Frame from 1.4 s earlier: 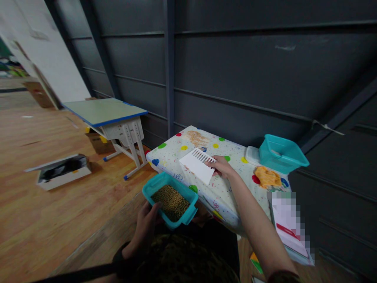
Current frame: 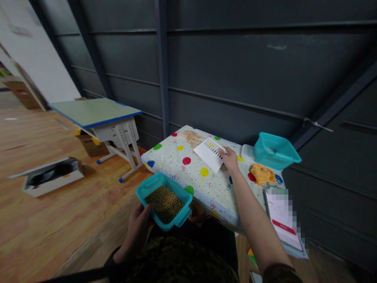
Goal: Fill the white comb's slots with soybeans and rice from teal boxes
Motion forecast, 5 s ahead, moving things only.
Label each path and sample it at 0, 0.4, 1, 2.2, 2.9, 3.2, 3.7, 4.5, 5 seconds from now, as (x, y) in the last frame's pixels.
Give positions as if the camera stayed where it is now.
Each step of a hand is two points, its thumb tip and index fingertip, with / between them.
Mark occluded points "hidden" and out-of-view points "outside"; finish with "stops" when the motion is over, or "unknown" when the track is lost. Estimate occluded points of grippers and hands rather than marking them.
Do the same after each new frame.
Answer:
teal box of soybeans: (164, 201) (164, 201) hidden (159, 201) (153, 203) (155, 201) (159, 197) stops
white slotted comb: (210, 154) (211, 153) (203, 156) (216, 150) (222, 149) (221, 151) (220, 152) (207, 154) (203, 153)
right hand: (219, 148)/(219, 149) (219, 147)/(219, 149) (211, 148)/(211, 150) (226, 144)/(225, 145) (233, 145)/(233, 144) (231, 146)/(231, 145) (229, 148)/(230, 147) (213, 151)/(213, 149) (210, 153)/(208, 151)

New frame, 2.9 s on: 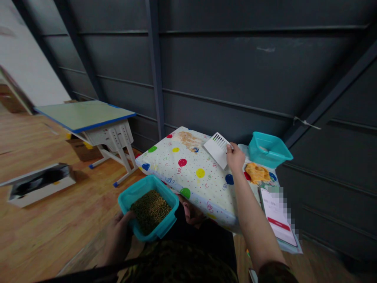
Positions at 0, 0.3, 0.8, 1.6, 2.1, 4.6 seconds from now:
teal box of soybeans: (149, 208) (151, 205) (155, 201) (156, 201) (156, 201) (163, 205)
white slotted comb: (217, 149) (216, 151) (216, 152) (202, 155) (198, 154) (193, 169)
right hand: (228, 145)/(228, 144) (226, 146)/(226, 145) (224, 148)/(225, 147) (209, 152)/(208, 150) (205, 153)/(204, 152) (199, 165)/(203, 162)

